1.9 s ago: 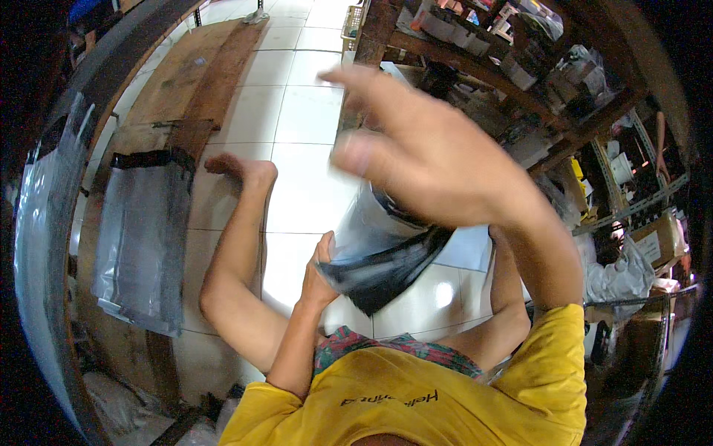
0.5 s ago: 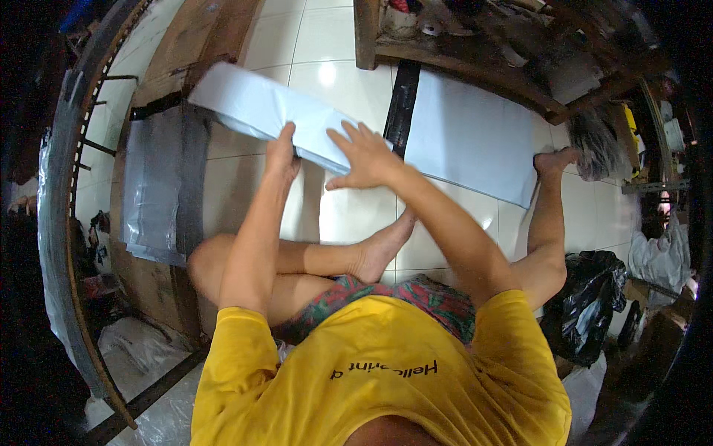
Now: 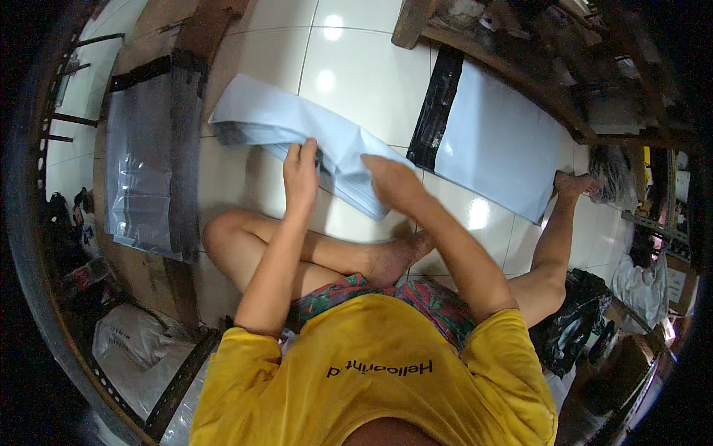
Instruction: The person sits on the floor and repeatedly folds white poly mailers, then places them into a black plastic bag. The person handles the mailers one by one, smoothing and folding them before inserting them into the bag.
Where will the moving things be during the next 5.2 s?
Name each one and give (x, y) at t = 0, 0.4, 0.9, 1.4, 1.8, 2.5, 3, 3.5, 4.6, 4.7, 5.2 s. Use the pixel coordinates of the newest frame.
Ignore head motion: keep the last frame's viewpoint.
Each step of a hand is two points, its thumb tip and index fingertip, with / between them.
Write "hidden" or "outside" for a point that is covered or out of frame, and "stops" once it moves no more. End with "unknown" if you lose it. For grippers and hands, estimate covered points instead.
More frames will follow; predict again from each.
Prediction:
stack of white poly mailers with black flaps: (312, 139) (324, 126) (324, 127) (314, 121) (316, 120) (314, 118) (307, 139) (308, 138) (300, 143) stops
left hand: (312, 141)/(314, 143) (325, 183)/(350, 148) (315, 208)/(322, 193) (272, 168)/(256, 173) (272, 167)/(259, 169) (286, 157)/(282, 160) (270, 188)/(270, 187) (276, 194)/(273, 194) (266, 181)/(264, 184) (269, 184)/(266, 183) (283, 194)/(277, 189)
right hand: (377, 182)/(366, 155) (412, 107)/(412, 99) (401, 77)/(399, 68) (401, 69)/(396, 61) (397, 70)/(392, 63) (394, 66)/(388, 56) (382, 86)/(374, 79) (379, 83)/(377, 81) (323, 66)/(323, 59) (319, 66)/(318, 59) (314, 68)/(310, 61)

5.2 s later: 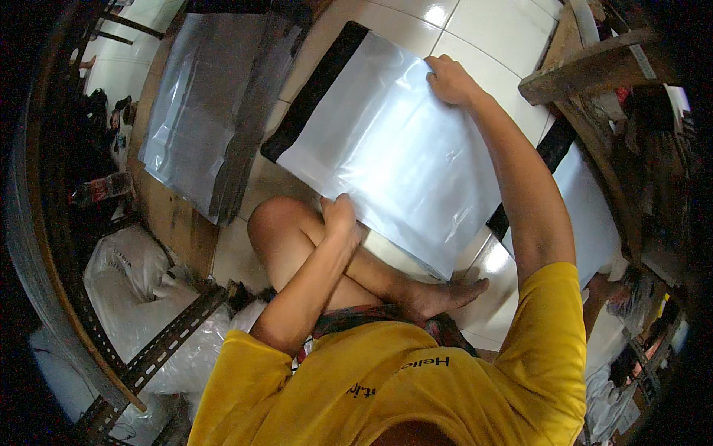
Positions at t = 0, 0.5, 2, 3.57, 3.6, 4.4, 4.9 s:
stack of white poly mailers with black flaps: (384, 151) (382, 148) (408, 146) (409, 153) (410, 153) (407, 150) (406, 147)
stack of white poly mailers with black flaps: (574, 203) (574, 203) (547, 208) (573, 227) stops
left hand: (348, 193)/(342, 183) (345, 196)/(347, 194) (450, 265)/(470, 233) (450, 272)/(469, 241) (451, 270)/(470, 240) (454, 272)/(471, 244) (470, 245)/(481, 213)
right hand: (430, 73)/(427, 62) (430, 80)/(433, 71) (595, 275)/(601, 284) (560, 235)/(575, 222) (536, 231)/(550, 211) (496, 141)/(519, 118) (463, 157)/(494, 132)

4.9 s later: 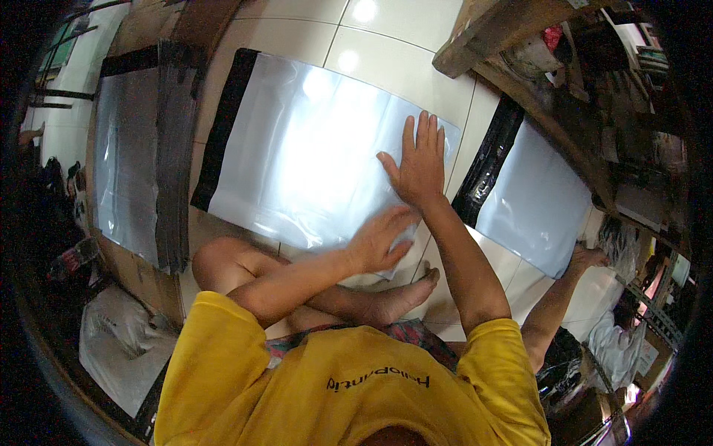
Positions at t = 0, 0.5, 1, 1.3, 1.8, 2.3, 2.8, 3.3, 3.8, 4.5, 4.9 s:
stack of white poly mailers with black flaps: (323, 156) (323, 156) (323, 156) (323, 156) (323, 156) (323, 156) (332, 152) (346, 154) (331, 152) (335, 159) (347, 155)
left hand: (409, 242)/(414, 206) (354, 112)/(341, 72) (314, 85)/(304, 52) (344, 133)/(345, 100) (295, 201)/(301, 163) (282, 199)/(287, 173) (294, 235)/(305, 221) (286, 208)/(289, 205) (289, 213)/(297, 207) (240, 198)/(241, 187) (250, 178)/(246, 161)
right hand: (384, 152)/(412, 118) (388, 159)/(420, 122) (361, 224)/(384, 191) (349, 240)/(370, 208) (355, 242)/(374, 210) (353, 237)/(370, 213) (318, 236)/(326, 227) (325, 237)/(331, 227) (382, 260)/(381, 247) (430, 239)/(432, 230) (435, 230)/(435, 207)

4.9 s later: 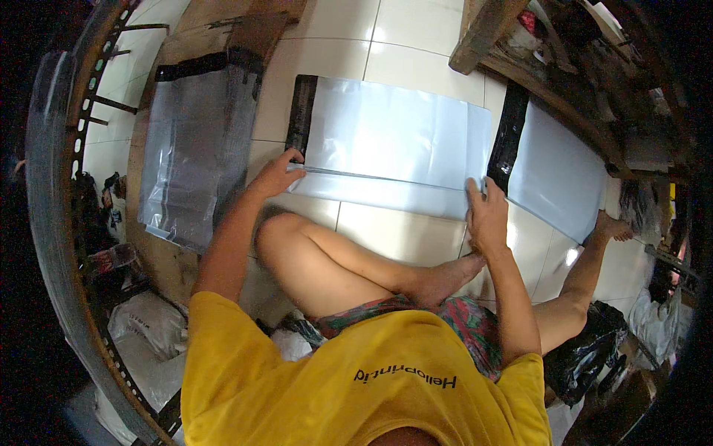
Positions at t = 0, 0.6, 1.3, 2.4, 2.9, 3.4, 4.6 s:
stack of white poly mailers with black flaps: (390, 147) (390, 142) (385, 153) (394, 128) (389, 137) (481, 153) (505, 123)
left hand: (302, 175)/(297, 162) (315, 185)/(318, 170) (357, 184)/(360, 166) (405, 136)/(375, 120) (414, 152)/(386, 144) (436, 187)/(407, 136) (431, 180)/(414, 146)
right hand: (472, 206)/(469, 184) (461, 210)/(461, 188) (455, 199)/(454, 175) (427, 160)/(425, 128) (403, 211)/(419, 164) (421, 218)/(433, 133) (437, 182)/(451, 131)

